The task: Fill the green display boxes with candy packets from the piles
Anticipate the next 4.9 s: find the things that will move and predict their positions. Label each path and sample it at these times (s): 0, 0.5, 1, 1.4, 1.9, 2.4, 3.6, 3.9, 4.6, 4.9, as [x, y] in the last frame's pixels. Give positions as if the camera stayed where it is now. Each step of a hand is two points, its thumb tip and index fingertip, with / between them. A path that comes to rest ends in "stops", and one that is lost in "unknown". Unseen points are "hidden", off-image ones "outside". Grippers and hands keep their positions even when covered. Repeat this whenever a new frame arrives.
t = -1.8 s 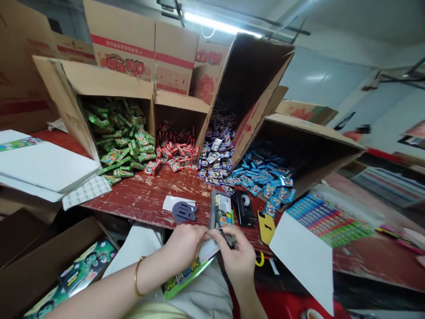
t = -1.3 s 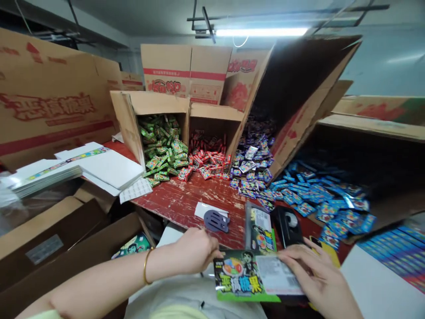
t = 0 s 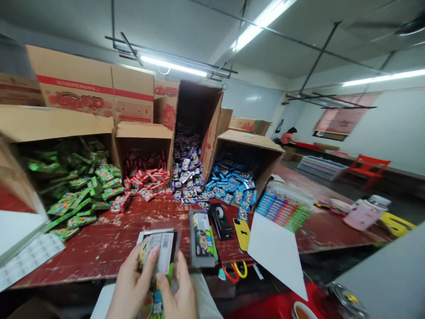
green and black display box: [157, 273] [163, 224] [166, 200] [170, 198] [135, 211] [149, 206] [145, 210] [137, 198] [145, 210] [142, 205]
blue candy packet: hidden hidden hidden [206, 171] [147, 186] [156, 184] [149, 183] hidden hidden hidden
purple candy packet: hidden hidden hidden hidden hidden hidden hidden hidden [164, 173] [152, 184]
right hand: [167, 272]/[177, 251] [201, 216]/[199, 209] [218, 187]/[219, 182] [205, 163]/[209, 167] [144, 181]/[143, 183] [151, 181]/[151, 181] [150, 187]/[153, 185] [172, 184]/[174, 181] [164, 167]/[167, 169] [146, 179]/[145, 180]

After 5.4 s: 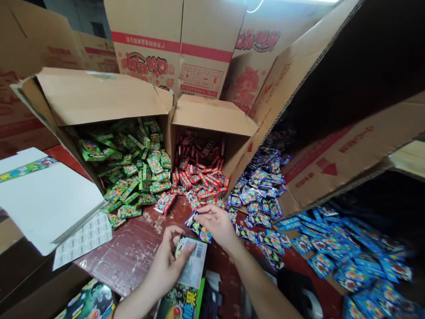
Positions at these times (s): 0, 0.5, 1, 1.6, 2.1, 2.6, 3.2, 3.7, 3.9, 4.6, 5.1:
green and black display box: [183, 282] [183, 277] [184, 278] [169, 263] [173, 270] [168, 260] [170, 264] [175, 281] [178, 284] [171, 286] [170, 290]
red candy packet: hidden hidden hidden [192, 211] [180, 218] hidden hidden hidden hidden hidden hidden
green candy packet: hidden hidden hidden hidden hidden hidden [201, 203] [211, 212] [206, 215] hidden hidden
left hand: [189, 244]/[181, 235] [185, 244]/[178, 230] [187, 244]/[178, 231] [168, 230]/[159, 224] [176, 238]/[169, 229] [166, 239]/[163, 244] [176, 233]/[170, 224] [183, 240]/[176, 228] [187, 244]/[180, 230] [180, 244]/[175, 238] [173, 248]/[171, 243]
right hand: [195, 217]/[198, 213] [195, 230]/[195, 219] [190, 245]/[193, 246] [194, 215]/[199, 213] [191, 216]/[189, 209] [165, 200]/[166, 203] [200, 206]/[198, 199] [214, 214]/[213, 202] [206, 217]/[206, 203] [191, 249]/[192, 244] [189, 248]/[188, 244]

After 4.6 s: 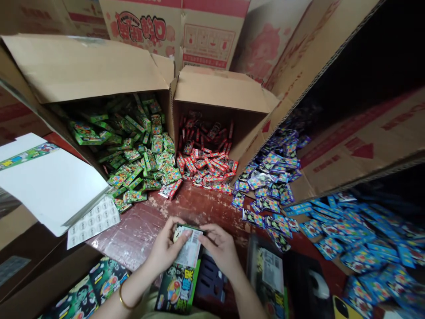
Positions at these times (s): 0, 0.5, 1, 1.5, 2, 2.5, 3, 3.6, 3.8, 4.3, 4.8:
green and black display box: [181, 269] [179, 273] [176, 277] [168, 277] [168, 274] [174, 275] [181, 276] [180, 275] [179, 276] [185, 274] [192, 214]
left hand: [188, 230]/[183, 224] [181, 234]/[179, 229] [178, 226]/[176, 230] [164, 231]/[164, 230] [163, 228]/[162, 228] [183, 238]/[177, 228] [195, 245]/[185, 229] [194, 242]/[187, 226] [191, 240]/[185, 230] [197, 258]/[189, 235] [169, 225]/[172, 205]
right hand: [200, 235]/[200, 229] [197, 234]/[196, 230] [189, 228]/[188, 225] [195, 246]/[196, 239] [193, 240]/[194, 218] [203, 218]/[207, 200] [190, 233]/[191, 213] [193, 238]/[197, 207] [194, 234]/[200, 209] [195, 231]/[190, 219] [218, 240]/[221, 219]

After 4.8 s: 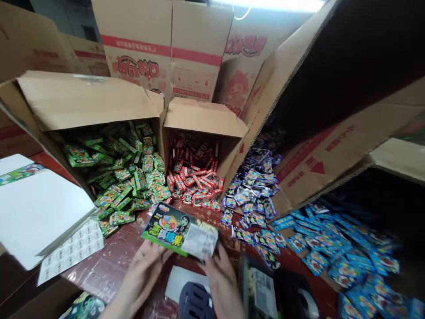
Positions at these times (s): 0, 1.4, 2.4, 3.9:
green and black display box: [181, 232] [177, 309] [180, 309] [176, 310]
left hand: [157, 245]/[161, 223] [184, 255]/[183, 247] [190, 251]/[189, 253] [193, 263]/[185, 249]
right hand: [206, 259]/[212, 237] [198, 251]/[210, 231] [204, 252]/[206, 238] [194, 251]/[195, 252]

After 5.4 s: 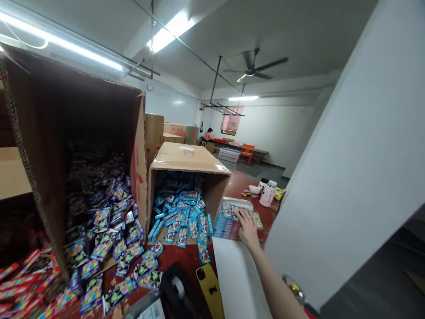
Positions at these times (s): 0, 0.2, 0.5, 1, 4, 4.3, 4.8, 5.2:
right hand: [244, 223]/[236, 210] [240, 223]/[232, 211] [235, 219]/[231, 207] unknown

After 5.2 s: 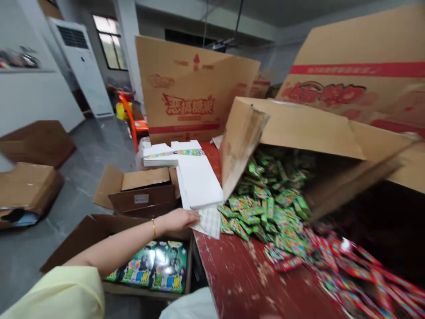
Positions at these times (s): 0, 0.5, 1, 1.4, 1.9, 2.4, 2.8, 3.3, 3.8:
white sticker sheet: [208, 222] [206, 220] [210, 224] [204, 281] outside hidden hidden hidden [222, 318]
left hand: [196, 225]/[198, 226] [190, 218]/[194, 215] [189, 214]/[195, 212] [176, 224]/[171, 243] outside/[258, 299] outside outside/[261, 308] [282, 313]/[254, 301] [217, 252]/[209, 252]

